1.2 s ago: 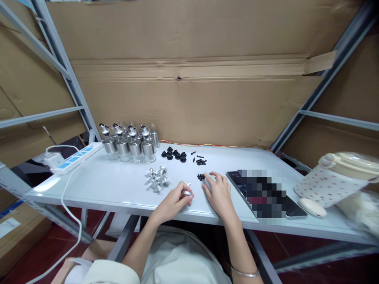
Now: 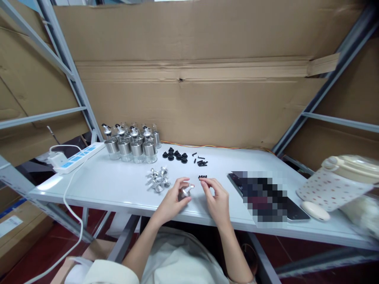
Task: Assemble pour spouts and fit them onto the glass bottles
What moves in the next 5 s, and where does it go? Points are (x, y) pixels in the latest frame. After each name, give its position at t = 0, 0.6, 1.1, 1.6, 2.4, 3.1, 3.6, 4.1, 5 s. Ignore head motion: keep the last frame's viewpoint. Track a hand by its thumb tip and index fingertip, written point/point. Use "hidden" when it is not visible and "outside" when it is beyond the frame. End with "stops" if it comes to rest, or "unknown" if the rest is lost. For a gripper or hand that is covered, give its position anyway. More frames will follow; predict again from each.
silver pour spout: (187, 190) (188, 191) (188, 191) (187, 190) (190, 192) (200, 187) (199, 187) (203, 187) (194, 185)
small black spout cap: (200, 180) (193, 186) (192, 186) (191, 183) hidden hidden hidden hidden hidden
black ribbed stopper: (171, 157) (171, 157) (171, 157) (171, 157) (171, 157) hidden hidden (179, 154) (198, 199)
left hand: (190, 199)/(190, 182) (193, 200)/(191, 186) (192, 199)/(193, 186) (191, 198)/(191, 182) (193, 198)/(192, 187) (174, 155)/(182, 154) (176, 158)/(175, 155) (180, 158)/(182, 155) (198, 204)/(195, 200)
right hand: (204, 183)/(200, 182) (195, 186)/(192, 185) (195, 187)/(194, 185) (192, 189)/(192, 185) (194, 186)/(198, 192) (205, 181)/(200, 179) (203, 181)/(198, 180) (207, 180)/(202, 180) (197, 184)/(199, 184)

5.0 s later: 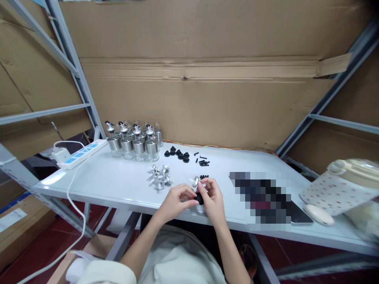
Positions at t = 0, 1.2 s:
black ribbed stopper: (200, 198) (189, 184)
left hand: (200, 203)/(196, 199) (189, 187)/(188, 181)

